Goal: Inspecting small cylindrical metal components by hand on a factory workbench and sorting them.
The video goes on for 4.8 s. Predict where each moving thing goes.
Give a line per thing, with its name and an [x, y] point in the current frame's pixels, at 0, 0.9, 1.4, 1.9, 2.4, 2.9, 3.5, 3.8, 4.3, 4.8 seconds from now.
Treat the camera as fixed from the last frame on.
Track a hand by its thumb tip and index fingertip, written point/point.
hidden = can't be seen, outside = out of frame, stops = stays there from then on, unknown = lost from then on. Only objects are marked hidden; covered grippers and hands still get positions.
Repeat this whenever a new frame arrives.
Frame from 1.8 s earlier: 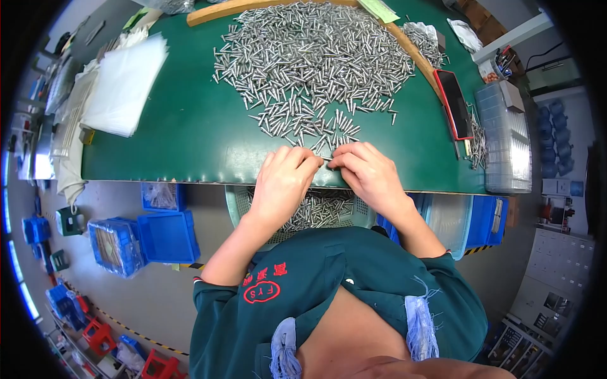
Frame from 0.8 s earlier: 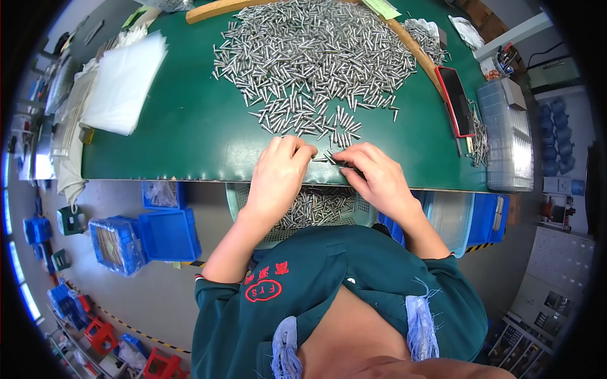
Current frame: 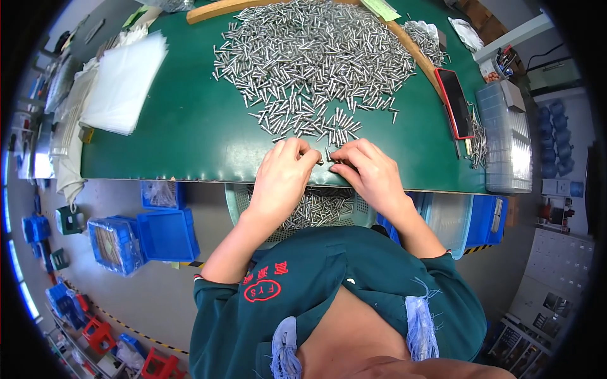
bunch of small metal pins: [328, 158] [323, 164] [320, 165] [323, 160] [326, 160] [321, 159] [321, 164] [322, 160] [318, 167] [321, 164]
small metal pin: hidden hidden hidden [361, 128] [444, 36] hidden hidden hidden hidden hidden
left hand: [309, 167]/[314, 160] [304, 174]/[306, 167] [305, 173]/[307, 167] [325, 173]/[329, 159] [330, 173]/[338, 160] [310, 171]/[310, 159] [301, 144]/[294, 136] [305, 163]/[309, 156] [293, 159]/[291, 151] [303, 171]/[305, 162]
right hand: [337, 168]/[338, 158] [328, 178]/[324, 151] [321, 176]/[319, 154] [365, 131]/[361, 122] [442, 39]/[444, 36] [339, 171]/[337, 156] [327, 166]/[323, 159] [332, 165]/[330, 157] [320, 175]/[320, 159] [318, 174]/[320, 153]

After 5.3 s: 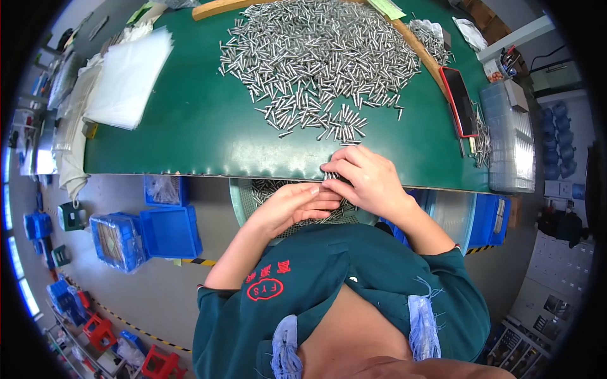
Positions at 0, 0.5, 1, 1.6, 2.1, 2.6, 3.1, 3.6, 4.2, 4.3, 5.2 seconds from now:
bunch of small metal pins: [331, 176] [330, 187] [325, 178] [321, 178] [347, 174] hidden hidden hidden hidden hidden hidden
bunch of small metal pins: hidden hidden hidden hidden hidden [349, 143] [351, 154] [337, 156] [341, 158] [349, 158] [342, 160]
left hand: [316, 187]/[331, 190] [332, 190]/[342, 191] [329, 182]/[335, 183] [326, 184]/[325, 176] [307, 169]/[312, 156] [315, 158]/[317, 148] [324, 163]/[340, 147] [319, 165]/[331, 152] [331, 143]/[326, 132] [328, 146]/[330, 139] [331, 164]/[336, 155]
right hand: [329, 184]/[332, 171] [337, 200]/[329, 180] [336, 186]/[329, 170] [330, 175]/[326, 169] [348, 166]/[338, 167] [362, 154]/[361, 145] [359, 162]/[362, 157] [345, 168]/[349, 159] [343, 167]/[346, 156] [350, 165]/[353, 156] [347, 172]/[351, 164]

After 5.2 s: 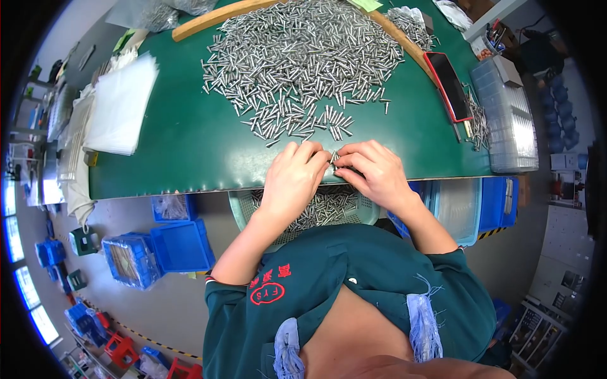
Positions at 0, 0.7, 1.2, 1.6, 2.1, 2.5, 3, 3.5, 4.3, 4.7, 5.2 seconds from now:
bunch of small metal pins: [334, 161] [336, 170] [334, 183] [332, 193] [329, 188] [328, 186] [325, 187] [349, 163] hidden hidden hidden
left hand: [323, 166]/[327, 156] [315, 189]/[326, 175] [326, 191]/[342, 192] [331, 193]/[345, 194] [329, 189]/[343, 191] [328, 190]/[343, 187] [328, 194]/[341, 187] [314, 182]/[325, 166] [318, 155]/[317, 149] [167, 186]/[166, 185] [297, 153]/[301, 139]
right hand: [340, 173]/[342, 164] [338, 177]/[337, 160] [336, 199]/[331, 188] [342, 199]/[331, 187] [335, 196]/[327, 179] [336, 194]/[326, 177] [330, 194]/[325, 182] [351, 155]/[340, 160] [355, 158]/[354, 153] [341, 149]/[337, 137] [397, 169]/[405, 167]

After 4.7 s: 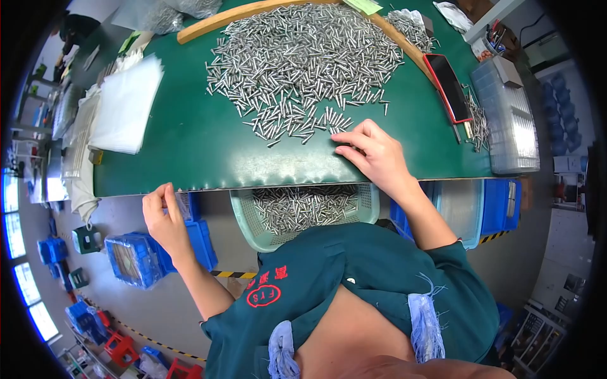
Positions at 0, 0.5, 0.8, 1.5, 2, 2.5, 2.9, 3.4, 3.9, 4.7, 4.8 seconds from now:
small metal pin: hidden hidden hidden [340, 162] [426, 36] hidden hidden hidden hidden hidden hidden
bunch of small metal pins: hidden hidden hidden hidden hidden hidden [330, 139] [322, 147] [330, 149] [320, 172] [316, 172]
left hand: [170, 186]/[169, 185] [297, 155]/[300, 141] [322, 139]/[325, 131] [333, 167]/[331, 158] [279, 158]/[276, 145] [304, 151]/[299, 141] [331, 147]/[322, 130] [320, 154]/[315, 142] [307, 166]/[306, 152] [304, 161]/[305, 155] [308, 158]/[310, 152]
right hand: [340, 151]/[336, 139] [397, 171]/[404, 168] [416, 172]/[424, 175] [349, 165]/[349, 157] [426, 38]/[427, 38] [366, 149]/[360, 128] [335, 143]/[331, 133] [331, 151]/[330, 146] [338, 155]/[342, 150] [322, 178]/[326, 168] [320, 180]/[322, 169]

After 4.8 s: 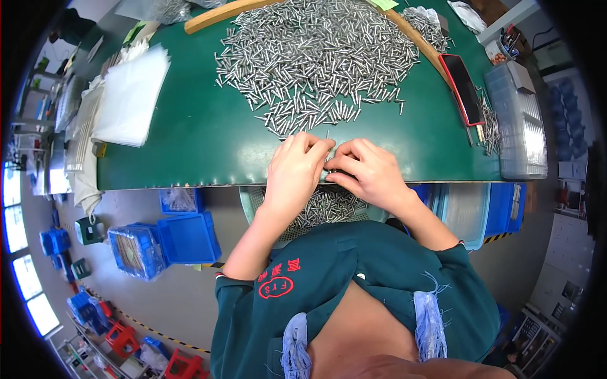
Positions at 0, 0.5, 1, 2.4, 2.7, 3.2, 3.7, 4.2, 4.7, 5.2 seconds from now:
bunch of small metal pins: [329, 169] [336, 162] [336, 161] [336, 174] [333, 170] [329, 168] [360, 149] hidden hidden hidden
small metal pin: hidden hidden hidden hidden hidden hidden [305, 156] [326, 160] [429, 30] hidden
left hand: [322, 154]/[324, 147] [321, 172]/[323, 161] [317, 185]/[325, 168] [334, 178]/[347, 175] [333, 175]/[343, 174] [331, 172]/[340, 164] [312, 161]/[321, 141] [324, 165]/[330, 148] [295, 176]/[296, 155] [279, 150]/[276, 135]
right hand: [333, 177]/[335, 166] [342, 173]/[343, 154] [342, 173]/[341, 156] [345, 179]/[330, 149] [343, 174]/[330, 139] [339, 166]/[335, 157] [363, 140]/[352, 141] [335, 167]/[332, 159] [427, 31]/[427, 31] [371, 122]/[363, 105]

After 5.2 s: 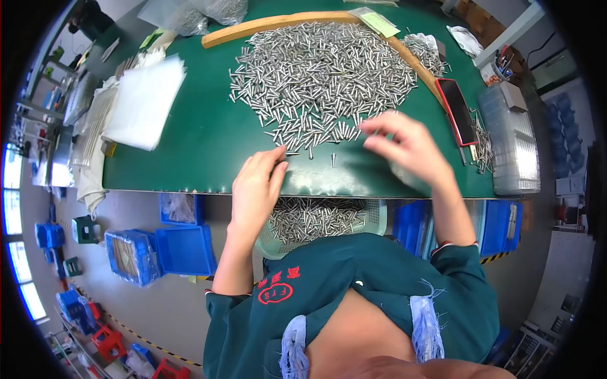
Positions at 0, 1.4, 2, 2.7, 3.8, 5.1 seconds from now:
bunch of small metal pins: hidden [325, 174] [337, 206] [327, 197] [330, 215] hidden
left hand: [285, 165]/[283, 151] [311, 185]/[312, 176] [329, 201]/[345, 206] [329, 200]/[335, 200] [300, 172]/[299, 158] [310, 177]/[313, 162]
right hand: [371, 142]/[365, 126] [325, 184]/[323, 167] [341, 213]/[335, 200] [338, 206]/[330, 191] [336, 198]/[326, 189] [340, 182]/[346, 173]

